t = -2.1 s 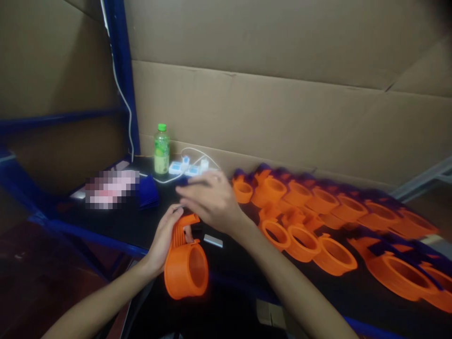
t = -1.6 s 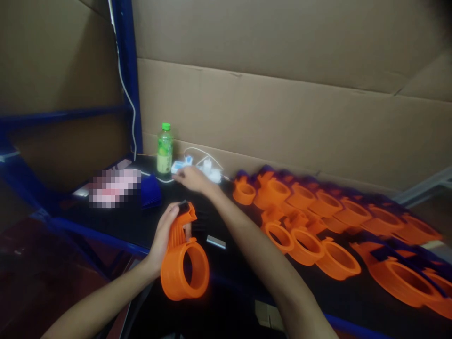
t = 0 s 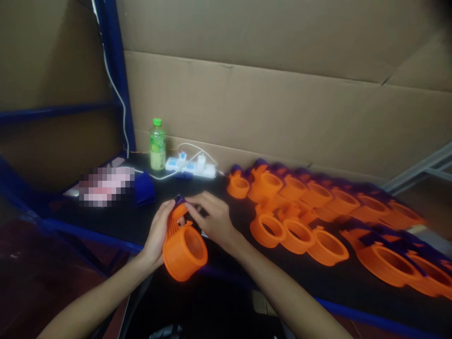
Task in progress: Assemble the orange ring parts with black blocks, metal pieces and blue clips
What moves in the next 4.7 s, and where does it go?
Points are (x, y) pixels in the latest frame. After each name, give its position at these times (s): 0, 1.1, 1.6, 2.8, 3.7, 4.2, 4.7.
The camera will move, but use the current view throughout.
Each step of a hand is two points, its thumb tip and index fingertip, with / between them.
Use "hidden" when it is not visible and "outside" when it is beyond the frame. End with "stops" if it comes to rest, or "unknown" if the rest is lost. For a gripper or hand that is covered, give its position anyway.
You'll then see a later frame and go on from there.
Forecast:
orange ring part: (184, 248) (180, 254) (161, 264) (180, 256) (184, 254) (185, 255) (188, 265)
small blue clip: (179, 201) (174, 205) (164, 208) (166, 210) (170, 210) (172, 210) (173, 233)
long blue cover clip: hidden hidden hidden (194, 209) (197, 228) (198, 231) (200, 251)
left hand: (177, 201)/(177, 203) (170, 200)/(185, 204) (154, 203)/(185, 197) (169, 205)/(191, 202) (175, 206)/(179, 191) (178, 212)/(178, 194) (185, 241)/(184, 198)
right hand: (189, 204)/(186, 202) (188, 197)/(177, 195) (143, 182)/(156, 186) (198, 227)/(197, 212) (197, 242)/(188, 216) (199, 241)/(192, 217) (202, 232)/(201, 221)

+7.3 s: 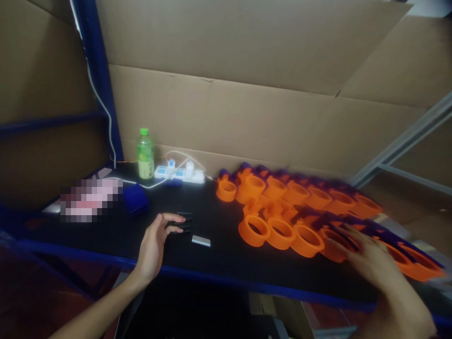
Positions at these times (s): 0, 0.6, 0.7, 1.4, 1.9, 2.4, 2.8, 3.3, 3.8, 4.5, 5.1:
orange ring part: (307, 239) (307, 235) (308, 233) (323, 234) (175, 255) (165, 269) (165, 272) (165, 282) (165, 287) (168, 294) (172, 280)
long blue cover clip: (340, 229) hidden hidden hidden (333, 224) stops
metal blade strip: hidden hidden hidden hidden hidden (197, 239) (197, 241) (210, 238) (213, 241) (215, 247) (190, 218)
left hand: (161, 213)/(180, 219) (162, 214)/(181, 221) (162, 214)/(181, 221) (165, 215)/(180, 220) (162, 212)/(175, 206) (164, 212)/(184, 227) (171, 215)/(187, 235) (184, 224)/(195, 236) (189, 232)/(199, 228) (199, 239)/(202, 248) (187, 221)/(192, 230)
right hand: (329, 236)/(331, 230) (305, 233)/(300, 219) (308, 234)/(305, 223) (326, 239)/(325, 239) (202, 264)/(195, 261) (205, 241)/(200, 243) (206, 243)/(206, 246) (212, 234)/(215, 240) (214, 240)/(218, 247) (214, 243)/(218, 248) (189, 204)/(189, 212)

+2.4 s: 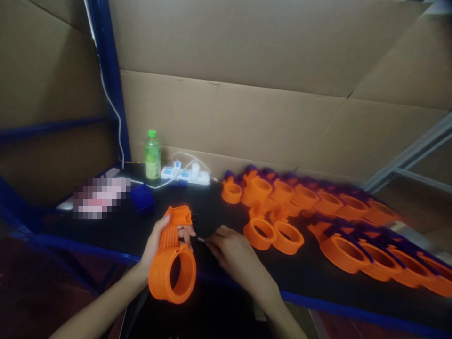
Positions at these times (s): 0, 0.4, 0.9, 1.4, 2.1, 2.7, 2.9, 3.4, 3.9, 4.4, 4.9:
orange ring part: (173, 267) (173, 270) (172, 279) (173, 284) (175, 290) (179, 279) (177, 267) (181, 261) (187, 266) (174, 265) (174, 266)
metal blade strip: (203, 240) (203, 242) (216, 240) (219, 243) (221, 249) (197, 219) (184, 210) (180, 206) (177, 211) (178, 207) (177, 207)
small black block: hidden hidden hidden hidden hidden hidden hidden (212, 195) (178, 216) stops
left hand: (171, 212)/(191, 227) (178, 215)/(194, 236) (191, 225)/(202, 237) (196, 233)/(205, 229) (206, 241)/(208, 250) (193, 222)/(198, 231) (182, 214)/(190, 230) (179, 211)/(189, 222) (185, 216)/(190, 223) (172, 211)/(185, 225) (172, 211)/(186, 225)
right hand: (211, 242)/(206, 244) (212, 244)/(212, 247) (218, 236)/(221, 242) (221, 241)/(225, 249) (220, 245)/(224, 250) (196, 205)/(195, 213) (197, 209)/(192, 207) (204, 198)/(202, 194) (189, 216)/(178, 211) (187, 186)/(180, 183) (181, 188)/(182, 181)

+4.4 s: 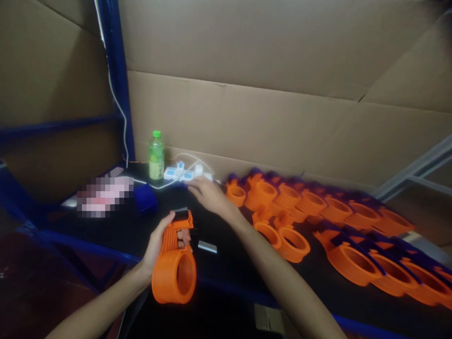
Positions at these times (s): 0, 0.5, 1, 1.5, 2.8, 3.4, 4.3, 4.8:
orange ring part: (174, 269) (175, 270) (181, 257) (182, 257) (176, 265) (178, 270) (177, 269) (183, 260)
small blue clip: hidden hidden (202, 192) (183, 207) (184, 214) (186, 216) (183, 215) (187, 211)
left hand: (174, 213)/(187, 227) (174, 213)/(188, 228) (172, 209)/(185, 219) (174, 209)/(183, 214) (178, 213)/(180, 223) (180, 215)/(182, 221) (178, 213)/(182, 220) (178, 216)/(187, 218)
right hand: (190, 188)/(183, 185) (184, 189)/(184, 183) (197, 188)/(195, 189) (191, 208)/(186, 205) (191, 224)/(189, 218) (193, 228)/(196, 220) (186, 229)/(190, 225) (189, 220)/(190, 213)

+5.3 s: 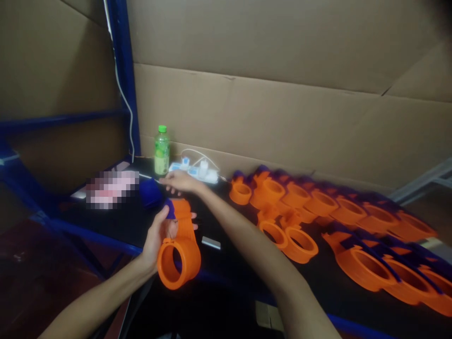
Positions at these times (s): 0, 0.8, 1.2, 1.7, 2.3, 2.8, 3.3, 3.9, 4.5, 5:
orange ring part: (179, 256) (185, 239) (194, 233) (200, 230) (201, 241) (200, 245) (194, 251) (208, 249) (297, 251) (343, 252)
small blue clip: (170, 209) (167, 202) (167, 205) (169, 206) (171, 214) (173, 223) (175, 237) (172, 216) hidden hidden
long blue cover clip: hidden (176, 178) (193, 200) (196, 209) (198, 215) (198, 220) (202, 236) (197, 218) (290, 226) (347, 231)
left hand: (170, 204)/(192, 212) (167, 200)/(186, 200) (174, 205)/(177, 199) (176, 208)/(175, 204) (182, 215)/(177, 207) (184, 222)/(177, 205) (183, 238)/(174, 203) (182, 217)/(182, 203) (190, 219)/(195, 212) (192, 220)/(197, 217)
right hand: (157, 178)/(166, 185) (179, 173)/(183, 175) (199, 208)/(201, 206) (203, 214)/(200, 212) (196, 223)/(201, 215) (195, 215)/(197, 210) (194, 215)/(193, 211) (210, 260)/(209, 220) unknown

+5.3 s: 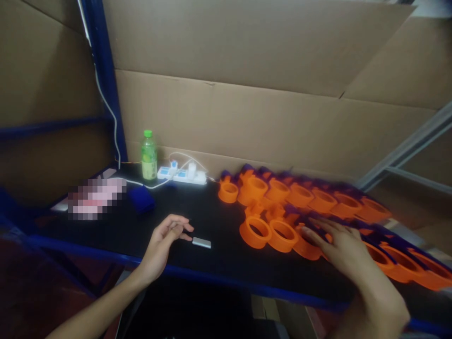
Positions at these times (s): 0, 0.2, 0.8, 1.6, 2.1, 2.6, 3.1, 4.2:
orange ring part: (282, 234) (281, 235) (281, 223) (175, 241) (175, 252) (171, 262) (172, 270) (175, 277)
metal blade strip: hidden hidden hidden (200, 240) (201, 241) (217, 228) (221, 232) (221, 234)
left hand: (181, 223)/(187, 220) (182, 223)/(188, 221) (183, 225)/(192, 225) (165, 212)/(180, 209) (174, 218)/(180, 227) (179, 220)/(181, 237) (186, 228)/(185, 243) (191, 234)/(199, 240)
right hand: (303, 228)/(305, 224) (288, 236)/(284, 230) (290, 239)/(286, 236) (207, 242)/(202, 240) (209, 241)/(209, 242) (220, 226)/(222, 231) (222, 230)/(226, 235) (219, 232)/(225, 235)

